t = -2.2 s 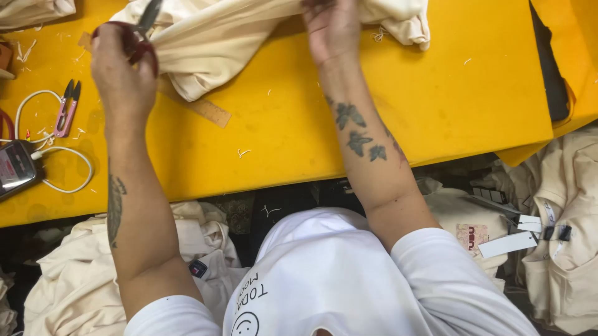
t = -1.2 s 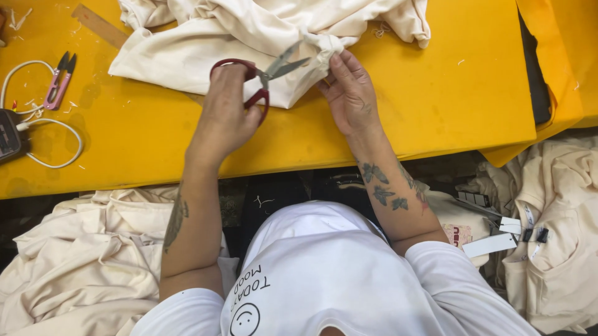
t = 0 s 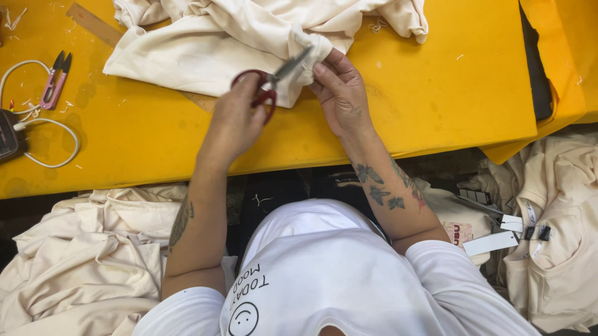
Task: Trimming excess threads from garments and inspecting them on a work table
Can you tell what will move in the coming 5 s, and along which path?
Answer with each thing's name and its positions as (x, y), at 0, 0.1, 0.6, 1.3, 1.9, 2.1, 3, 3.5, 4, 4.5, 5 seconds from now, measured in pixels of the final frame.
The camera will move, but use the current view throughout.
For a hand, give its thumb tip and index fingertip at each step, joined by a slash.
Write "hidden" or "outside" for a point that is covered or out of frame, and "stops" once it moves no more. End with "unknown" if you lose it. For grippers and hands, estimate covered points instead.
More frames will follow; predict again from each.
cream T-shirt: (262, 39) (261, 41) (290, 63) (297, 80) (306, 76) (308, 77) (301, 71) (285, 55) (282, 73) (302, 86) (276, 106)
red-handled scissors: (268, 82) (229, 67) (91, 104) stops
left hand: (258, 106)/(263, 84) (227, 89)/(227, 69) (94, 88)/(75, 86) (121, 118)/(135, 116) (161, 119)/(163, 111) (159, 123)/(163, 110) (182, 116)/(176, 108) (208, 111)/(207, 104) (161, 99)/(165, 95) (239, 115)/(242, 110) (245, 91)/(251, 84)
right hand: (316, 69)/(316, 47) (334, 72)/(330, 55) (427, 118)/(432, 107) (441, 133)/(446, 131) (480, 102)/(498, 102) (479, 99)/(486, 95) unknown

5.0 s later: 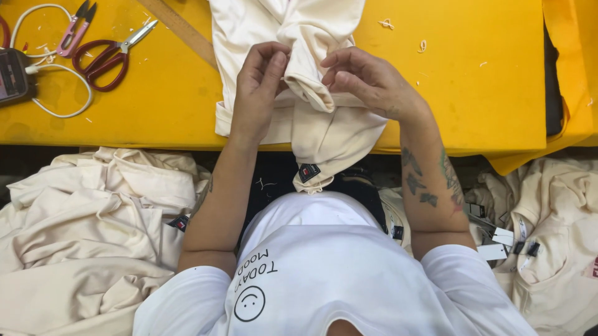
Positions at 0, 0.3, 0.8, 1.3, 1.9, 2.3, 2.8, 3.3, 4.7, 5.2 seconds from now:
cream T-shirt: (304, 84) (301, 81) (313, 80) (306, 86) (343, 70) (334, 70) (347, 66) (350, 68) (325, 60) (327, 61)
smartphone with white cable: (14, 77) (14, 77) (14, 77) (14, 77) (14, 77) (14, 77) (14, 77) (14, 77) (14, 77) (39, 87)
left hand: (282, 59)/(288, 54) (318, 98)/(314, 75) (313, 69)/(310, 55) (320, 82)/(318, 63) (302, 85)/(313, 53) unknown
right hand: (333, 83)/(324, 67) (328, 84)/(328, 76) (409, 24)/outside (414, 36)/(414, 40) (546, 41)/(551, 31) outside (311, 29)/outside outside outside outside

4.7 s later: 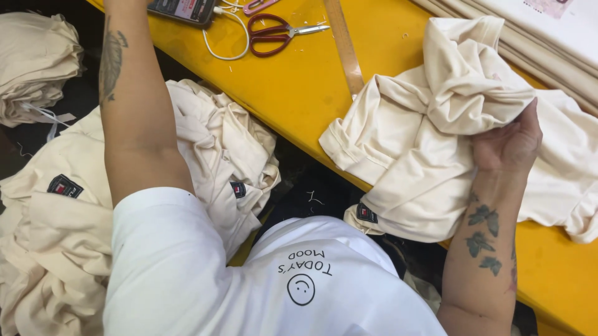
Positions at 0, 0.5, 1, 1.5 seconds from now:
cream T-shirt: (448, 135) (449, 137) (447, 138) (436, 135)
smartphone with white cable: (182, 8) (202, 25) (222, 41) (241, 56)
right hand: (532, 96)/(504, 78) (529, 94)/(510, 79) (516, 95)/(506, 83) (511, 97)/(497, 81)

